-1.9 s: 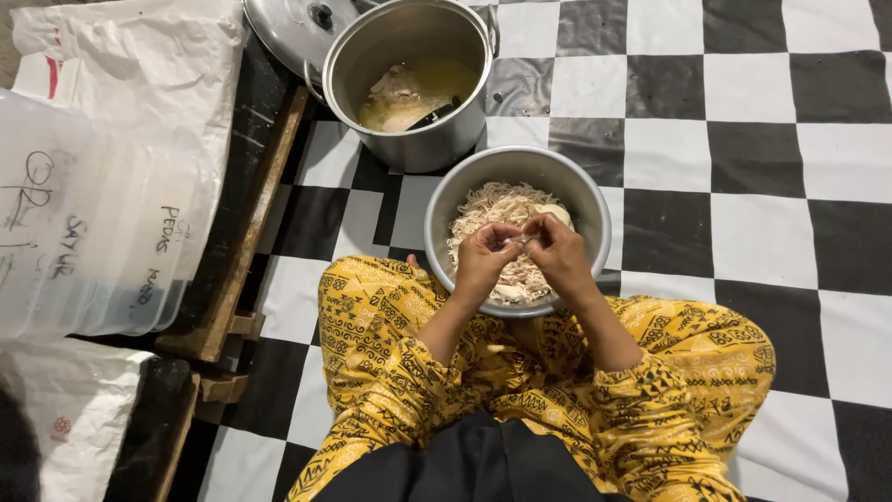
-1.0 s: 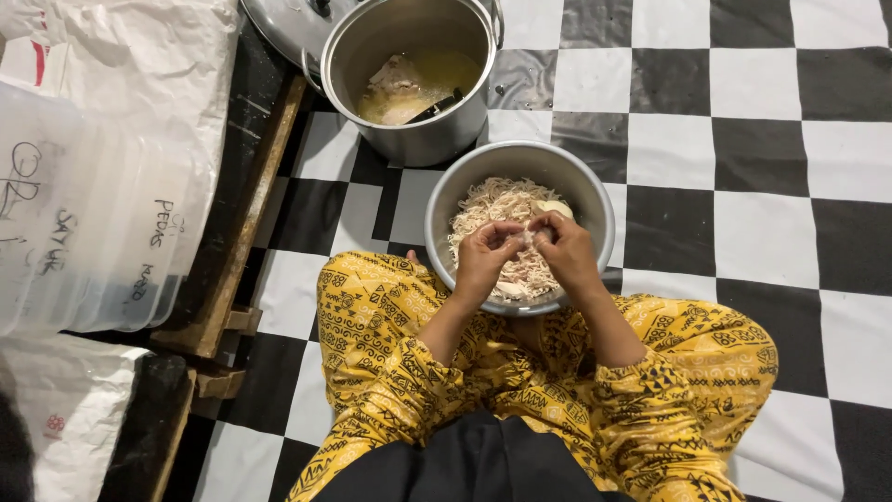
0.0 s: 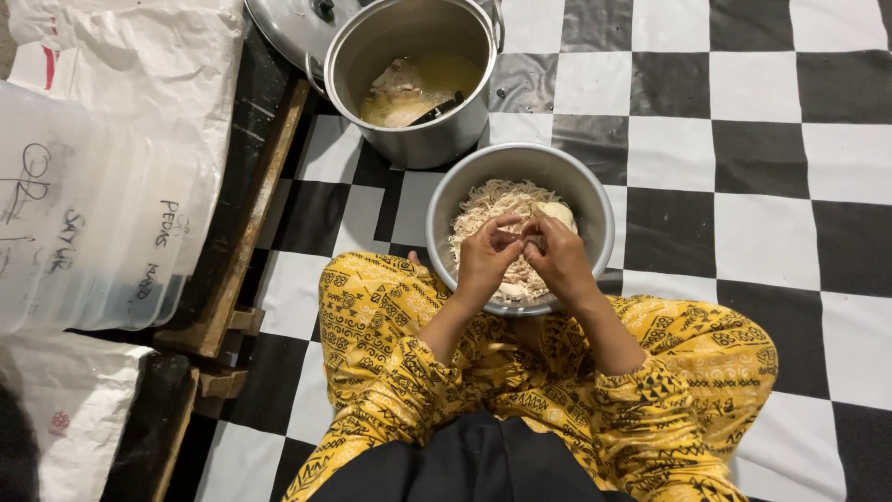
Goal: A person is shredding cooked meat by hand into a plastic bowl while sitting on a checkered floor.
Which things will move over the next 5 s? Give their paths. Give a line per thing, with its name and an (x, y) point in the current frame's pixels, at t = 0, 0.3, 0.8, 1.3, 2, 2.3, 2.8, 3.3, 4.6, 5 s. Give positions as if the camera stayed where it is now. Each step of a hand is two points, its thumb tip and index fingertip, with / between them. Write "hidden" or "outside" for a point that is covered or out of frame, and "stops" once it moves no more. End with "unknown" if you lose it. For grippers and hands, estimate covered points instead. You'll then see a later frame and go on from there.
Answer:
small piece of cooked chicken: (525, 237) (526, 233) (526, 240) (541, 227) (556, 228) (562, 229) stops
left hand: (523, 245)/(519, 218) (523, 239)/(518, 218) (526, 248)/(522, 217) (534, 245)/(537, 216) (545, 279)/(547, 262) (550, 228)/(550, 213) (563, 243)/(563, 214) (557, 227)/(562, 214) stops
right hand: (523, 246)/(522, 233) (526, 243)/(525, 232) (530, 249)/(526, 240) (554, 237)/(546, 225) (576, 245)/(566, 225) (578, 232)/(581, 225) (566, 237)/(573, 211) (568, 230)/(571, 202) (573, 234)/(576, 213) (570, 228)/(583, 207)

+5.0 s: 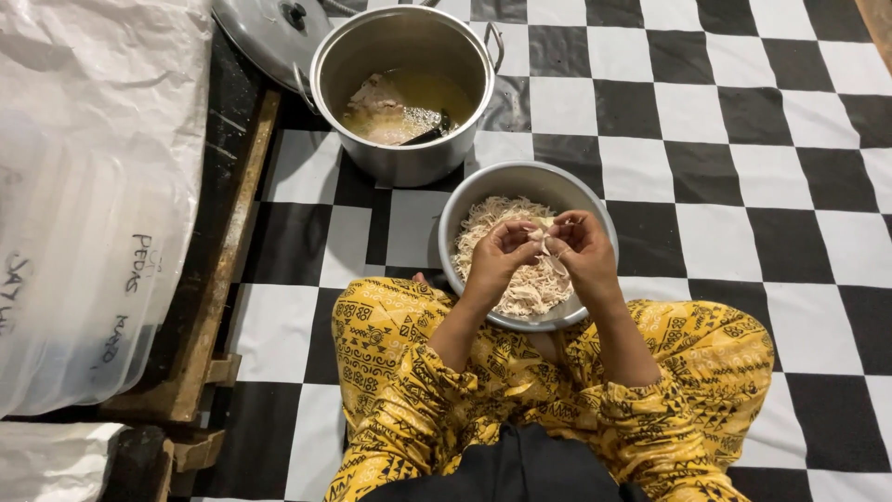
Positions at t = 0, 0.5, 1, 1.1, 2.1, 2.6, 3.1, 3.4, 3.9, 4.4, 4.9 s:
right hand: (547, 241)/(558, 221) (555, 243)/(549, 235) (561, 242)/(554, 236) (558, 246)/(552, 237) (540, 248)/(547, 239) (545, 249)/(544, 236) (550, 247)/(549, 234) (543, 248)/(546, 233) (540, 253)/(545, 238) (545, 252)/(551, 233) (546, 254)/(542, 239)

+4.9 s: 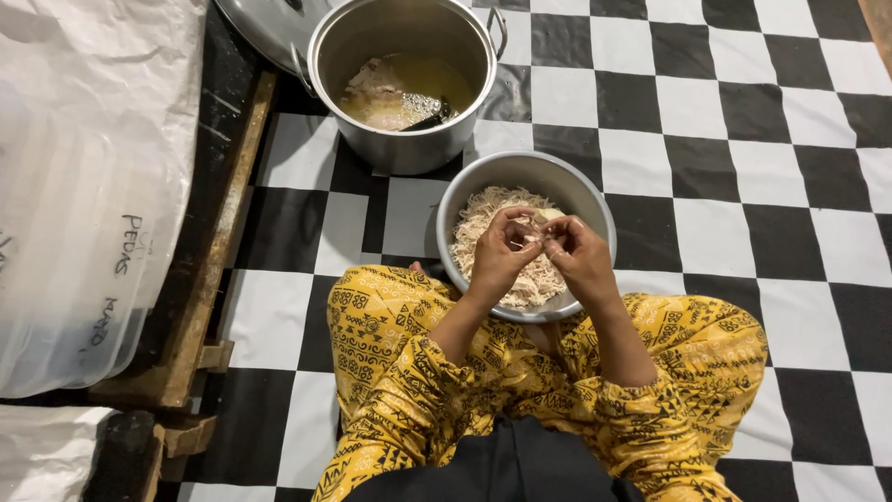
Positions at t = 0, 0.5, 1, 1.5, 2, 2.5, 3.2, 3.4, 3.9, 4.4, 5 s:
small piece of cooked chicken: (539, 233) (540, 232) (549, 229) (548, 231) (547, 233) (540, 233) (545, 238) (546, 242) (549, 251) (554, 240) (539, 227)
left hand: (540, 247)/(532, 213) (538, 243)/(534, 226) (533, 238)/(535, 221) (538, 240)/(536, 221) (538, 242)/(540, 227) (538, 238)/(529, 210) (545, 249)/(542, 236) (526, 280)/(527, 281) (546, 263)/(551, 233) (545, 240)/(541, 222) (543, 240)/(532, 213)
right hand: (547, 248)/(543, 232) (553, 246)/(549, 216) (560, 228)/(563, 218) (562, 232)/(557, 229) (557, 241)/(556, 236) (546, 246)/(549, 235) (564, 239)/(563, 232) (567, 242)/(562, 238) (545, 261)/(550, 241) (561, 240)/(575, 222) (540, 255)/(551, 238)

